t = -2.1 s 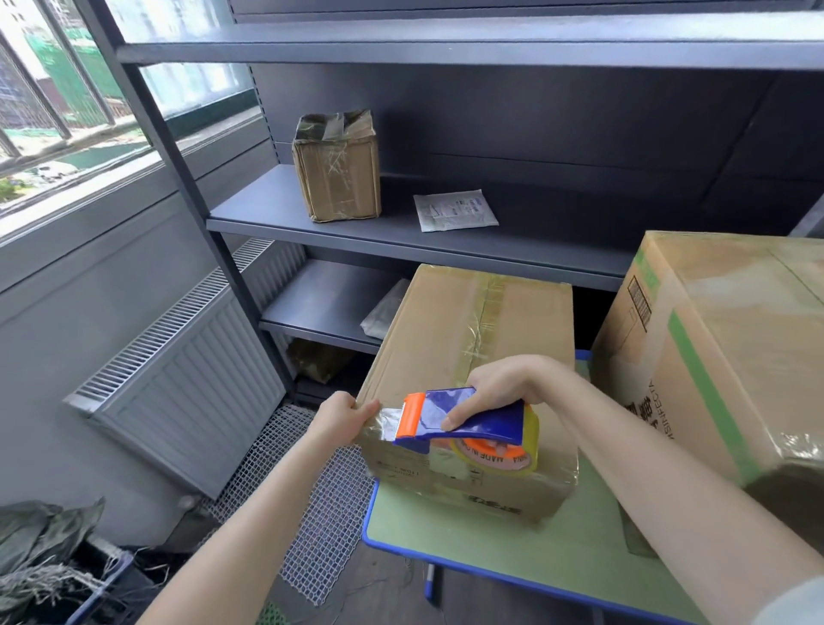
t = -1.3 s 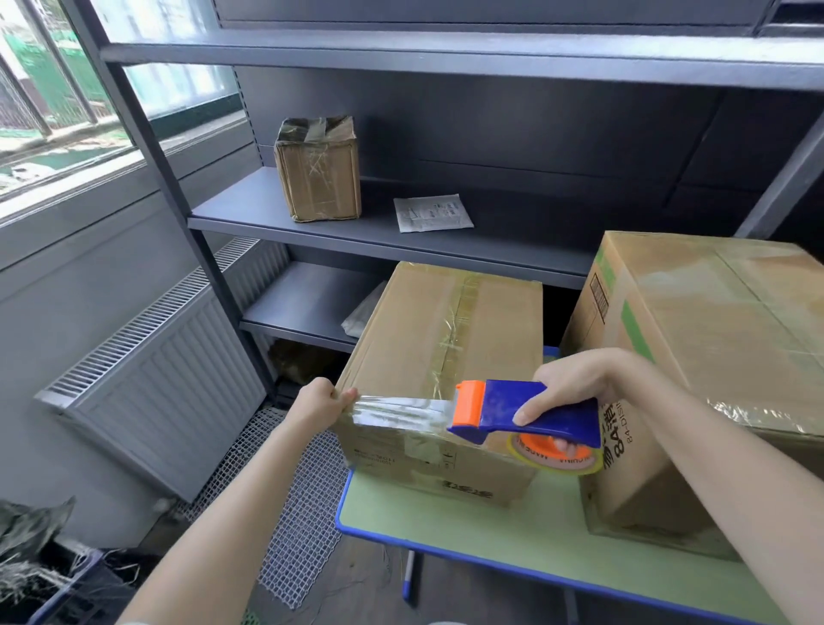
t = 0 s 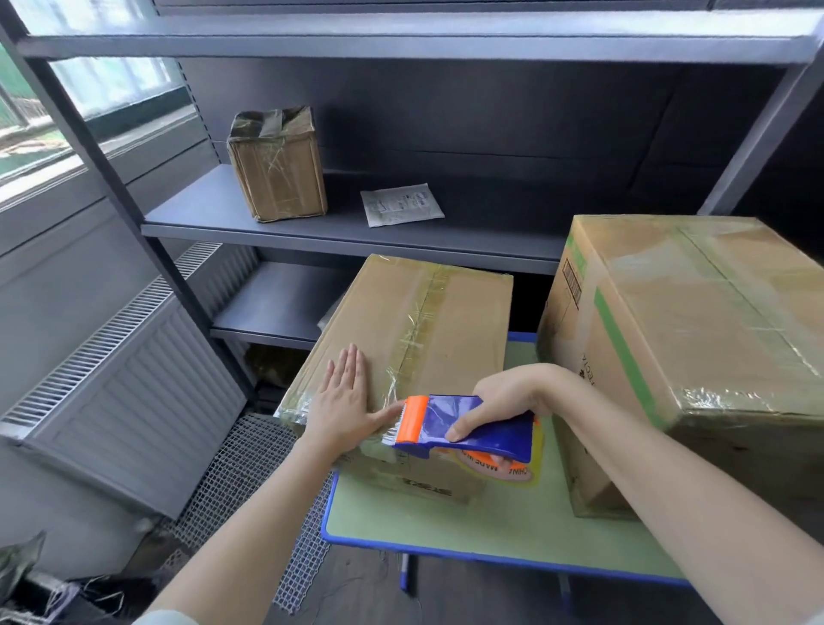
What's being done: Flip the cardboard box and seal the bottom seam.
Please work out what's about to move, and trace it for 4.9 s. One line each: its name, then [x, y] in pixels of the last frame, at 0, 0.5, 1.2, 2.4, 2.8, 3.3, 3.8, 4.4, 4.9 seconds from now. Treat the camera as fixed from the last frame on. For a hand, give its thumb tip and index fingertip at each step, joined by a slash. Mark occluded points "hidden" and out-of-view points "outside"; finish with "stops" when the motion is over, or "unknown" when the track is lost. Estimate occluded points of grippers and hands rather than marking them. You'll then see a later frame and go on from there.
orange and blue tape dispenser: [469, 433] [571, 465] [615, 488] [657, 491] [626, 479] [596, 453] [594, 415] [470, 342] [442, 369]
left hand: [404, 400]/[356, 345] [406, 406]/[353, 343] [495, 416]/[472, 365] [490, 435]/[459, 365] [501, 438]/[456, 362] [501, 436]/[457, 363] [501, 441]/[453, 365] [414, 408]/[394, 361] [416, 457]/[417, 417]
right hand: [445, 435]/[471, 437] [533, 452]/[559, 456] [554, 473]/[578, 475] [594, 480]/[629, 484] [555, 472]/[600, 476] [530, 457]/[570, 451] [524, 407]/[567, 410] [446, 354]/[470, 338] [474, 416]/[476, 385]

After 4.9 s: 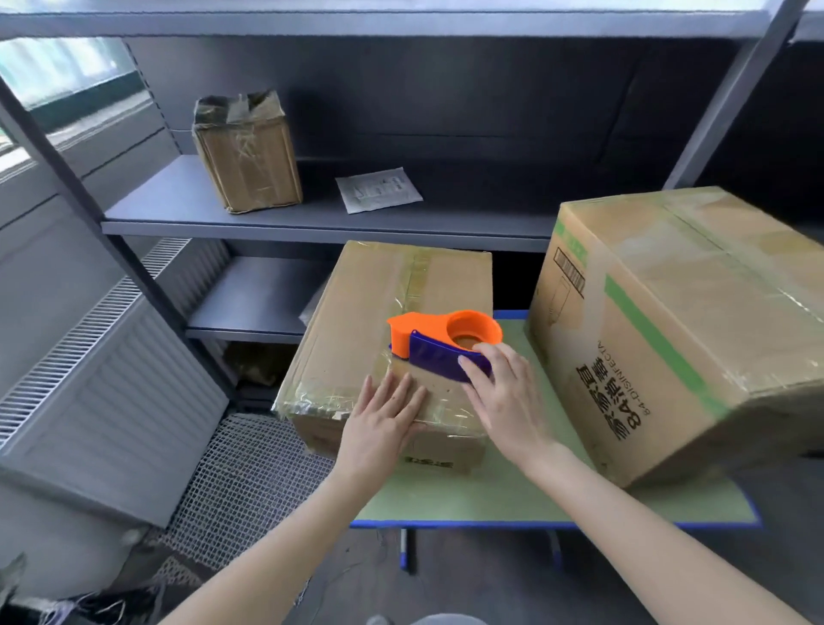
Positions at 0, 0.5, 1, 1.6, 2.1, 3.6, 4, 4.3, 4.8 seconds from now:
medium plain taped cardboard box: [394, 352] [411, 357] [414, 351] [414, 351] [414, 351] [414, 351] [414, 351] [414, 351] [420, 343]
orange and blue tape dispenser: [447, 341] [463, 327] stops
left hand: [417, 435]/[416, 397] [434, 422]/[429, 397] [310, 420]/[289, 445] [306, 429]/[318, 437] [306, 414]/[311, 440] [389, 413]/[383, 364] [409, 415]/[412, 376] [417, 408]/[418, 371] [338, 362]/[324, 330]
right hand: [471, 390]/[471, 360] [477, 443]/[454, 407] [511, 428]/[531, 435] [506, 426]/[502, 435] [507, 408]/[501, 426] [485, 396]/[478, 355] [433, 399]/[424, 354] [428, 398]/[419, 357] [399, 388]/[398, 366]

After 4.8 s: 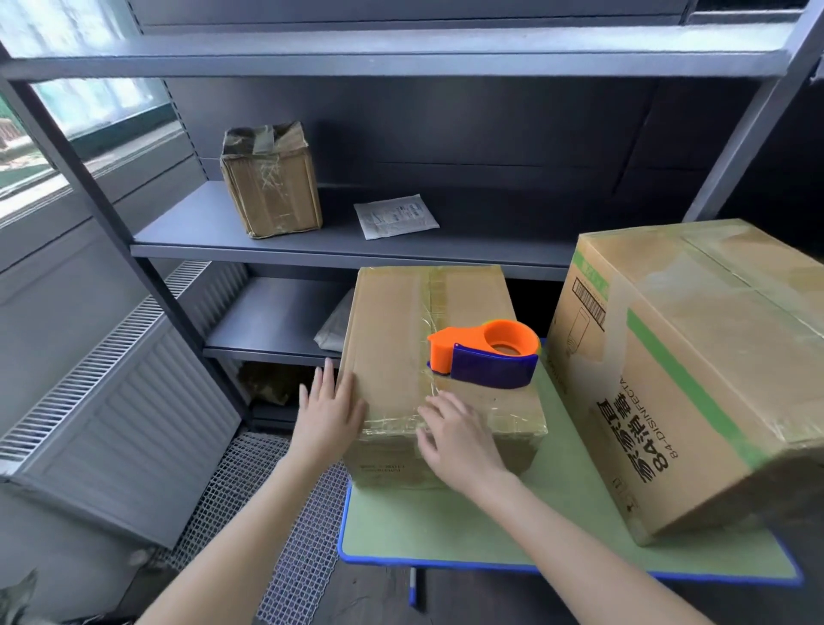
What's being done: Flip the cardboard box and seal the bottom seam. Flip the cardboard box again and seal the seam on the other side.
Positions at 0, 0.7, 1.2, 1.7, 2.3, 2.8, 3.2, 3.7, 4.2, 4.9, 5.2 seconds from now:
medium plain taped cardboard box: [438, 374] [447, 406] [457, 412] [455, 414] [467, 422] [471, 414] [466, 411] [449, 414] [468, 401] stops
orange and blue tape dispenser: [484, 353] [484, 353] [484, 353] [484, 353] [484, 353] [484, 353] [484, 353] [484, 353] [484, 353] [452, 299] [479, 311]
left hand: [356, 392]/[342, 358] [366, 417]/[363, 382] [351, 379]/[331, 351] [341, 422]/[314, 427] [336, 407]/[329, 396] [355, 413]/[347, 376] [381, 405]/[378, 368] [433, 474]/[398, 439] [483, 446]/[443, 410] [412, 307]/[411, 310] [429, 328]/[436, 333]
right hand: [417, 421]/[416, 398] [392, 479]/[398, 422] [454, 487]/[430, 437] [447, 482]/[429, 420] [307, 526]/[363, 420] [357, 528]/[369, 425] [384, 510]/[388, 433] [502, 495]/[441, 438] [480, 432]/[466, 401] [493, 417]/[479, 389] [473, 385]/[511, 302]

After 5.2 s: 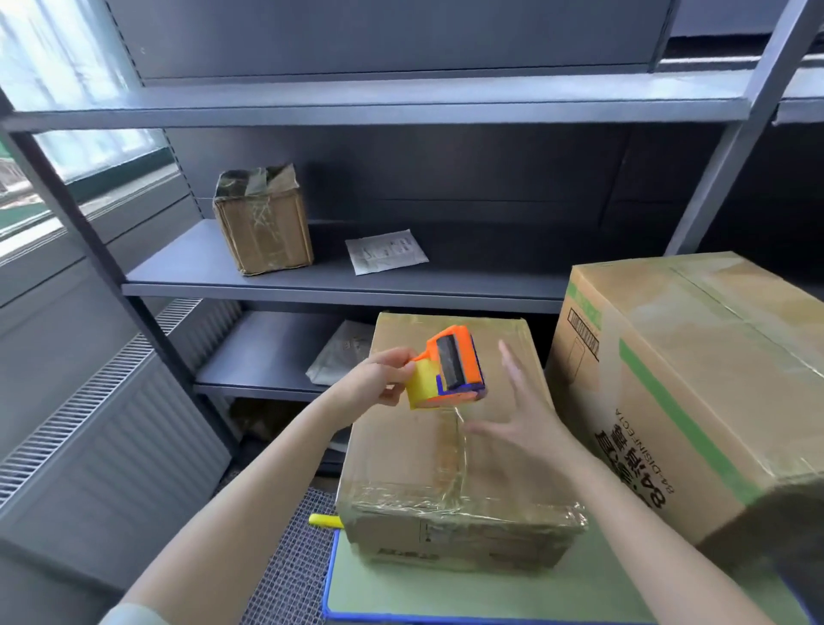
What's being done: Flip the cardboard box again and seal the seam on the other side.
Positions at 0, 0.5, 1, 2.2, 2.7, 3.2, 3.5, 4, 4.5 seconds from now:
orange and blue tape dispenser: [442, 369] [470, 423] [423, 472] outside outside [500, 596] [489, 591] [503, 601] [538, 622]
left hand: [414, 367]/[421, 373] [382, 357]/[421, 399] [393, 416]/[405, 430] [320, 460]/[301, 498] [282, 473]/[261, 507] [296, 463]/[281, 499] [302, 479]/[287, 511] [346, 500]/[335, 521] [392, 521]/[382, 468]
right hand: [458, 427]/[496, 339] [460, 427]/[468, 364] [449, 460]/[454, 395] [447, 503]/[420, 458] [524, 486]/[498, 461] [528, 480]/[505, 455] [522, 488]/[503, 456] [522, 492]/[497, 452] [520, 486]/[499, 448]

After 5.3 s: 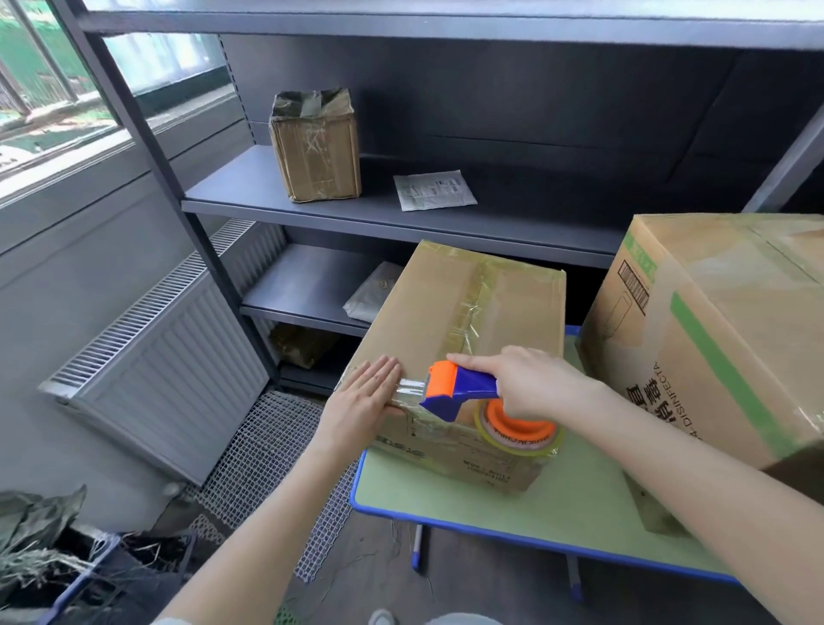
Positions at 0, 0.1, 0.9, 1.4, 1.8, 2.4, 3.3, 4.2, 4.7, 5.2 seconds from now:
medium plain taped cardboard box: [461, 363] [460, 364] [458, 363] [460, 359] [458, 356] [450, 352] [444, 347] [438, 342] [440, 348] [476, 364]
orange and blue tape dispenser: [489, 403] [493, 404] [653, 446] [646, 459] [645, 477] [639, 468] [592, 483] [585, 362] [487, 343] [544, 363]
left hand: [385, 417]/[390, 374] [400, 403]/[393, 375] [409, 394]/[382, 369] [548, 461]/[536, 386] [532, 461]/[525, 403] [513, 454]/[513, 399] [527, 436]/[509, 377] [502, 455]/[496, 405] [441, 437]/[447, 398] [525, 457]/[536, 437]
right hand: [500, 370]/[440, 342] [504, 371]/[442, 342] [674, 415]/[588, 374] [652, 421]/[584, 381] [649, 440]/[584, 400] [653, 436]/[580, 391] [600, 457]/[540, 427] [589, 388]/[605, 315] [491, 377]/[491, 327] [574, 426]/[605, 470]

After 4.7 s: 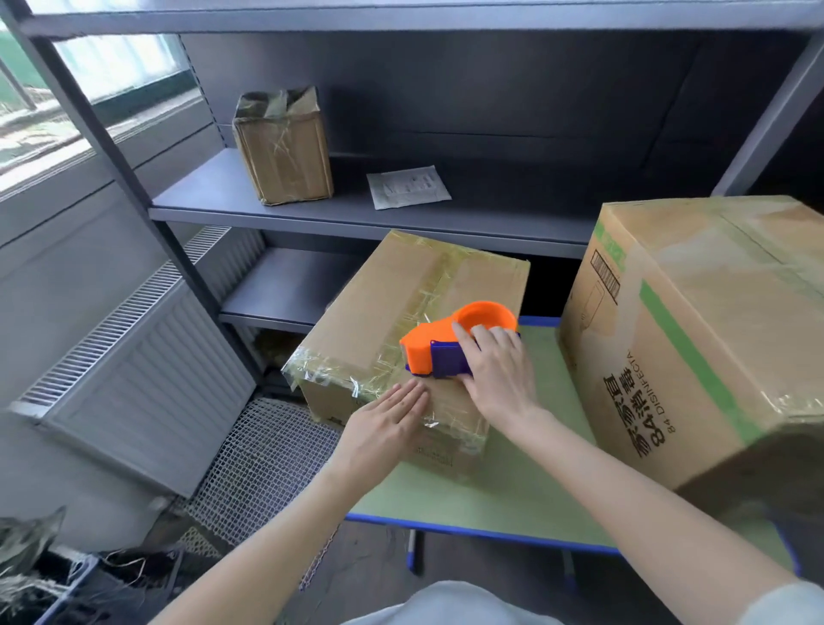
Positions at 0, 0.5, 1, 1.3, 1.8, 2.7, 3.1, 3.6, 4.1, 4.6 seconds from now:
medium plain taped cardboard box: [412, 348] [447, 362] stops
orange and blue tape dispenser: [458, 340] [516, 357] stops
left hand: [415, 439]/[419, 399] [499, 454]/[509, 434] [542, 439]/[548, 413] [549, 449]/[557, 420] [536, 464]/[536, 425] [418, 422]/[410, 400] [320, 424]/[325, 402] [343, 420]/[327, 439] [332, 429]/[348, 411] [348, 420]/[329, 411]
right hand: [463, 375]/[461, 323] [547, 420]/[579, 463] [556, 452]/[559, 464] [557, 451]/[563, 470] [534, 436]/[560, 437] [429, 436]/[409, 406] [392, 429]/[370, 398] [353, 422]/[332, 397] [356, 442]/[334, 405] [344, 418]/[325, 391]

